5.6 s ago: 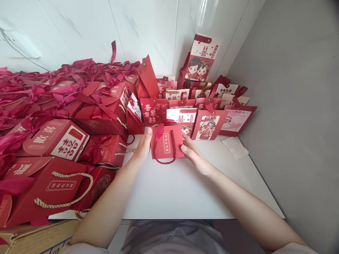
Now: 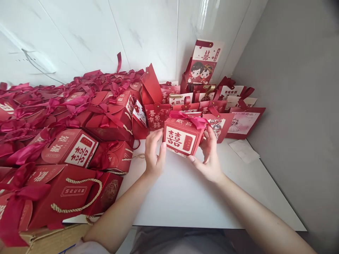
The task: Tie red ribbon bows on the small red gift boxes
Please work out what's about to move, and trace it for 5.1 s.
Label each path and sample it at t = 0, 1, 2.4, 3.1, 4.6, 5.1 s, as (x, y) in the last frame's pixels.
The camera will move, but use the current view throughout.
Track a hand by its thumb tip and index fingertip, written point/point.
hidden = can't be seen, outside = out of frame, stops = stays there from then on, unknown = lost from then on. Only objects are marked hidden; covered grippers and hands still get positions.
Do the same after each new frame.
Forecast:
small red gift box with ribbon bow: (183, 135) (182, 142) (175, 144) (178, 135) (183, 142) (186, 143)
left hand: (165, 146)/(162, 130) (55, 247)/outside (161, 226)/(161, 222) (181, 146)/(161, 121) (166, 139)/(170, 123) (178, 154)/(180, 132)
right hand: (187, 158)/(208, 125) (189, 160)/(199, 133) (184, 160)/(195, 132) unknown

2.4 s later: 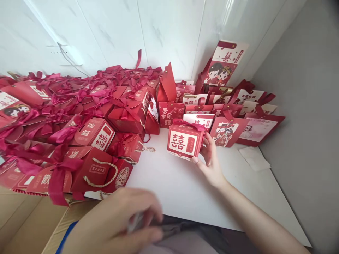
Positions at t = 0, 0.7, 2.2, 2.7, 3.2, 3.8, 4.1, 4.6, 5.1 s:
small red gift box with ribbon bow: (185, 140) (190, 133) (194, 140) (196, 140) (190, 137) (176, 125) stops
left hand: (169, 207)/(169, 204) (191, 143)/(175, 117) (179, 135)/(183, 120) (188, 150)/(192, 130) (175, 133)/(184, 128) (163, 125)/(182, 126) stops

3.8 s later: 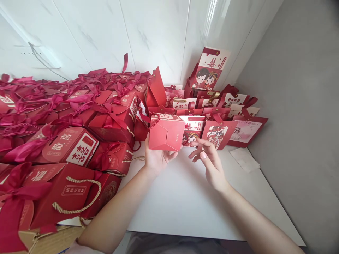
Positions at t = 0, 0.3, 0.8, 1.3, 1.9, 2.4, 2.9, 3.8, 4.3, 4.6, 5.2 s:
small red gift box with ribbon bow: (166, 132) (167, 132) (165, 132) (165, 133) (165, 133) (177, 141) (183, 149) (178, 163) (177, 160) (178, 160) (180, 158)
left hand: (153, 132)/(173, 132) (154, 133)/(173, 132) (151, 131)/(174, 133) (153, 132)/(174, 133) (157, 133)/(175, 134) (156, 138)/(170, 137) (166, 151)/(165, 135) (172, 148)/(176, 136) (174, 145)/(174, 137) (170, 146)/(175, 141) (172, 147)/(178, 142)
right hand: (200, 152)/(197, 141) (197, 153)/(195, 142) (196, 154)/(194, 143) (195, 154)/(193, 144) (193, 155)/(191, 146) (206, 152)/(192, 146) unknown

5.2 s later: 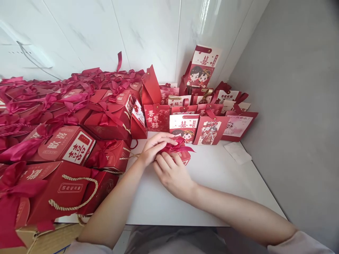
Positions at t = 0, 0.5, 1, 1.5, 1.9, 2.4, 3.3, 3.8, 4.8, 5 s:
small red gift box with ribbon bow: (175, 153) (179, 153) (181, 154) (180, 153) (181, 154) (183, 153) (178, 153) (178, 152) (176, 154) (177, 151)
left hand: (167, 143)/(173, 138) (167, 148)/(175, 142) (168, 154)/(181, 148) (175, 157)/(183, 151) (173, 146)/(179, 147) (187, 168)/(185, 136) (178, 145)/(174, 133) (167, 142)/(171, 136) (171, 139)/(167, 138) (169, 138)/(163, 139)
right hand: (159, 166)/(156, 163) (164, 163)/(159, 159) (192, 169)/(183, 169) (197, 181)/(195, 185) (209, 143)/(209, 134) (219, 156)/(217, 142) (196, 160)/(196, 159) (197, 155)/(195, 154) (186, 139)/(192, 149) (189, 140)/(194, 149)

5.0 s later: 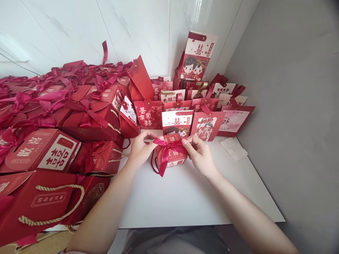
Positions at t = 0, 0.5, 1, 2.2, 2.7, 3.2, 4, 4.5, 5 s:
left hand: (162, 138)/(156, 139) (162, 142)/(155, 148) (159, 143)/(154, 151) (154, 147)/(156, 149) (161, 139)/(152, 151) (160, 141)/(153, 150) (160, 141)/(155, 150) (165, 142)/(156, 148) (159, 143)/(154, 147)
right hand: (183, 140)/(188, 149) (182, 142)/(188, 152) (181, 143)/(186, 152) (183, 142)/(185, 152) (183, 140)/(186, 150) (182, 141)/(186, 150) (182, 141)/(187, 151) (182, 139)/(181, 152) (181, 139)/(185, 150)

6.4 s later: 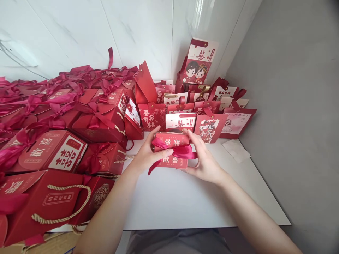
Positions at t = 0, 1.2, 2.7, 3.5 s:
small red gift box with ribbon bow: (172, 150) (160, 140) (175, 140) (177, 140)
left hand: (171, 149)/(158, 126) (161, 137)/(151, 123) (157, 135)/(165, 129) (159, 137)/(165, 128)
right hand: (180, 167)/(188, 131) (183, 157)/(186, 165) (190, 147)/(185, 130) (192, 145)/(186, 132)

